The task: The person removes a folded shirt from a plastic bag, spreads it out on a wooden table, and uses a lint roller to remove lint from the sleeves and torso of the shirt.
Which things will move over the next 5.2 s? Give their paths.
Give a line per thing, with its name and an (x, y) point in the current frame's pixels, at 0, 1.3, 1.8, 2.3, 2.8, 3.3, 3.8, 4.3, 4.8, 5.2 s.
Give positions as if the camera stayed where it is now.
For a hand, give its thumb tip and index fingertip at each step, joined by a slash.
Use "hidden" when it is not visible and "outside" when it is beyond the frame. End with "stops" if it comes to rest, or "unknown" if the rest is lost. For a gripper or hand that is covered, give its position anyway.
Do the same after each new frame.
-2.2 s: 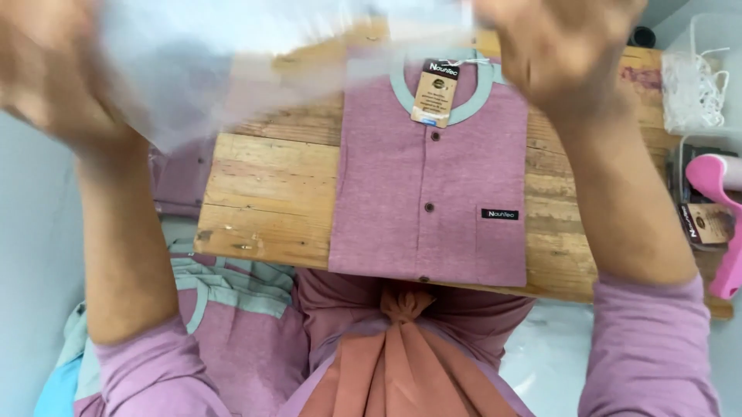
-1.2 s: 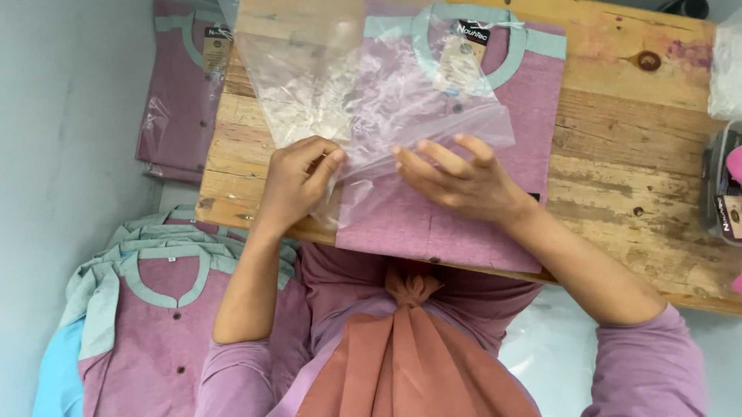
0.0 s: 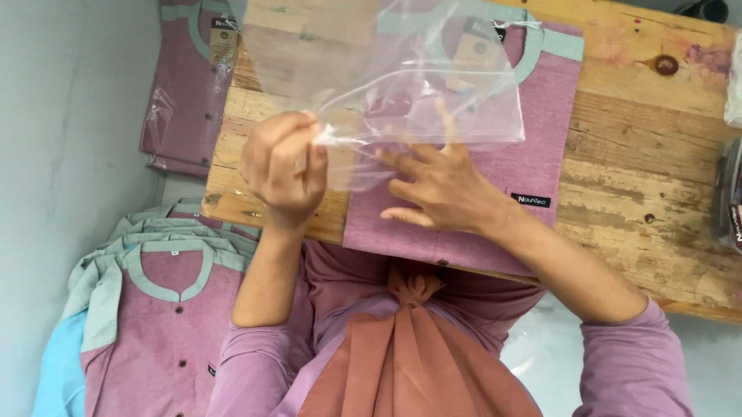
folded mauve shirt with mint collar and hang tag: (464, 141) (505, 106) (483, 158) (471, 154) (466, 144) (557, 158) (522, 179) (491, 197) (489, 142) (459, 91)
clear plastic zip bag: (377, 70) (378, 66) (371, 92) (371, 92) (371, 92) (362, 64) (372, 42) (378, 37) (454, 100) (467, 111)
left hand: (321, 141)/(316, 129) (369, 187)/(366, 186) (439, 272)/(464, 253) (487, 280)/(528, 276) (546, 218)/(546, 196) (318, 180)/(320, 176) (307, 135)/(341, 97) (337, 164)/(373, 133) (482, 262)/(540, 256) (483, 279)/(538, 276)
right hand: (376, 209)/(397, 187) (626, 147)/(620, 152) (643, 192)/(655, 171) (600, 173)/(612, 153) (554, 219)/(565, 204) (641, 237)/(654, 236) unknown

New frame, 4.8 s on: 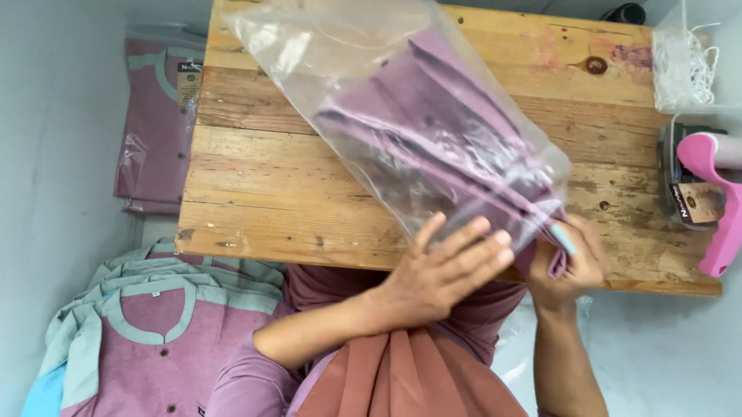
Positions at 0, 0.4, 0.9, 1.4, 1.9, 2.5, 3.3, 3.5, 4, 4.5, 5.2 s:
folded mauve shirt with mint collar and hang tag: (446, 151) (413, 108) (405, 128) (387, 110) (386, 102) (382, 105) (427, 129) stops
clear plastic zip bag: (406, 116) (418, 125) (413, 130) (407, 128) (409, 124) (406, 131) (424, 159) stops
left hand: (454, 264)/(505, 252) (455, 280)/(503, 270) (456, 287)/(495, 276) (453, 294)/(479, 280) (441, 306)/(464, 300) (275, 174)/(263, 149) (368, 93)/(370, 65) (408, 53)/(415, 18) (437, 49)/(437, 15) (438, 56)/(435, 16) (438, 71)/(442, 30)
right hand: (547, 224)/(545, 223) (492, 191)/(482, 176) (439, 237)/(422, 221) (411, 248)/(378, 230) (434, 233)/(421, 194) (514, 268)/(502, 267) (548, 280)/(536, 263) (517, 123)/(508, 109) (440, 55)/(445, 17) (443, 59)/(462, 18) (420, 141)/(436, 94)

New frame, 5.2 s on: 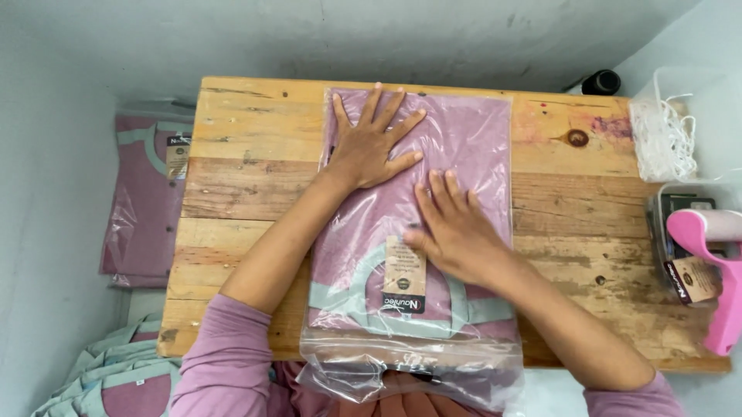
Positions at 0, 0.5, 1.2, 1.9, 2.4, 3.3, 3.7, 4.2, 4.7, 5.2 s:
left hand: (420, 156)/(422, 115) (412, 298)/(414, 236) (428, 339)/(437, 293) (431, 376)/(453, 322) (425, 392)/(458, 333) (462, 367)/(487, 347) (469, 366)/(487, 347) (487, 369)/(489, 352) (489, 373)/(487, 351) (461, 371)/(484, 349)
right hand: (406, 229)/(420, 180) (402, 247)/(418, 188) (420, 320)/(428, 265) (447, 326)/(441, 284) (496, 334)/(495, 300) (501, 327)/(508, 288) (508, 327)/(514, 287) (504, 327)/(512, 286) (504, 321)/(510, 285) (491, 326)/(490, 303)

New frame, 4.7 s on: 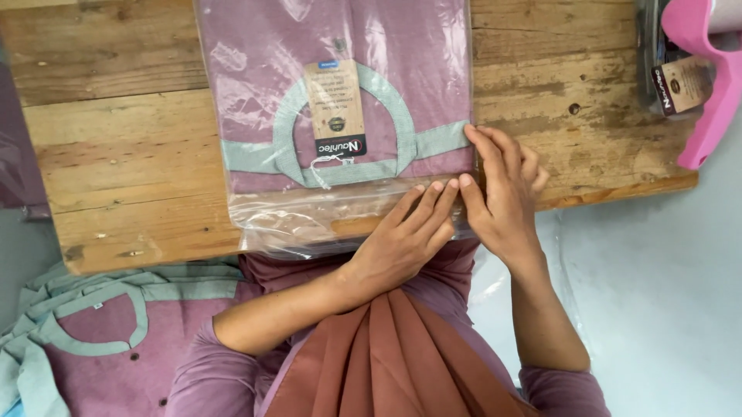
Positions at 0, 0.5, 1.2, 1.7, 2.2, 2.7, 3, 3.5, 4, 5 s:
clear plastic zip bag: (344, 98) (341, 97) (343, 97) (342, 99) (344, 99) (343, 96) (341, 95) (336, 95) (335, 94) (329, 92)
left hand: (445, 231)/(444, 209) (415, 234)/(438, 206) (402, 235)/(422, 211) (406, 239)/(418, 205) (399, 227)/(411, 190) (343, 245)/(322, 200) (304, 243)/(304, 206) (314, 256)/(300, 210) (283, 252)/(256, 210) (276, 248)/(274, 211)
right hand: (463, 175)/(468, 130) (447, 182)/(444, 154) (417, 212)/(414, 191) (422, 214)/(417, 193) (418, 218)/(421, 191) (421, 218)/(421, 193) (420, 217)/(419, 194) (363, 223)/(354, 203) (301, 230)/(296, 207) (294, 237)/(288, 209)

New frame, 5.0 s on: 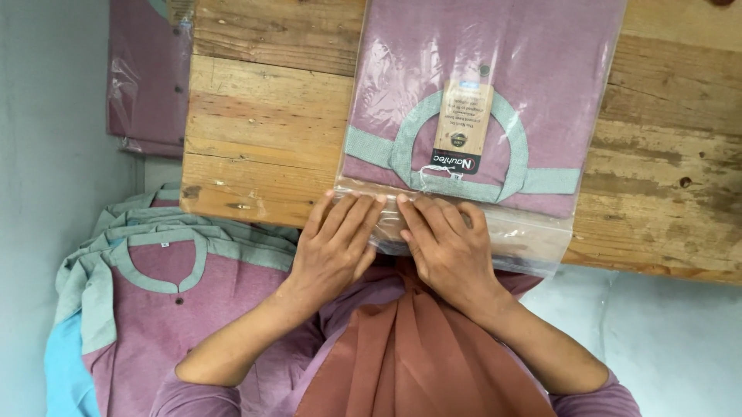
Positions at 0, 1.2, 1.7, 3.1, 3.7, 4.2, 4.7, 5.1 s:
clear plastic zip bag: (477, 107) (482, 114) (483, 111) (488, 97) (485, 106) (489, 109) (494, 112) (484, 115)
left hand: (374, 236)/(384, 201) (526, 273)/(522, 223) (491, 265)/(491, 217) (501, 183)/(500, 172) (443, 205)/(440, 208) (439, 202)/(435, 208) (402, 209)/(404, 204) (374, 204)/(384, 208)
right hand: (401, 230)/(401, 203) (533, 237)/(535, 221) (536, 239)/(533, 223) (589, 209)/(648, 192) (592, 221)/(636, 223) (592, 226)/(636, 226) (598, 232)/(644, 238) (587, 237)/(635, 243)

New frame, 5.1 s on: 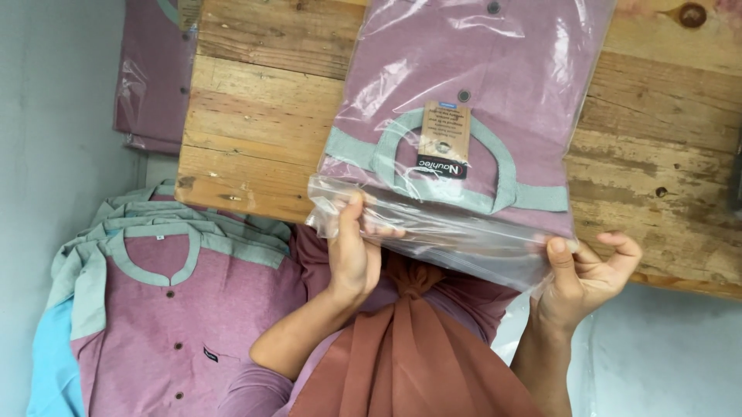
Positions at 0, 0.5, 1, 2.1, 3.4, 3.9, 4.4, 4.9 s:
folded mauve shirt with mint collar and hang tag: (466, 83) (464, 86) (467, 86) (404, 130) (452, 143) (408, 138) (97, 59) (191, 59)
clear plastic zip bag: (461, 116) (460, 118) (463, 117) (435, 114) (458, 115) (408, 111) (51, 25) (179, 35)
left hand: (356, 198)/(365, 202) (333, 205)/(345, 206) (322, 210)/(337, 220) outside (319, 249)/(327, 249) (259, 233)/(261, 244) outside (128, 139)/(104, 117)
right hand: (559, 236)/(604, 243) (557, 242)/(599, 247) (558, 250)/(585, 237) (502, 182)/(521, 142) outside outside outside outside

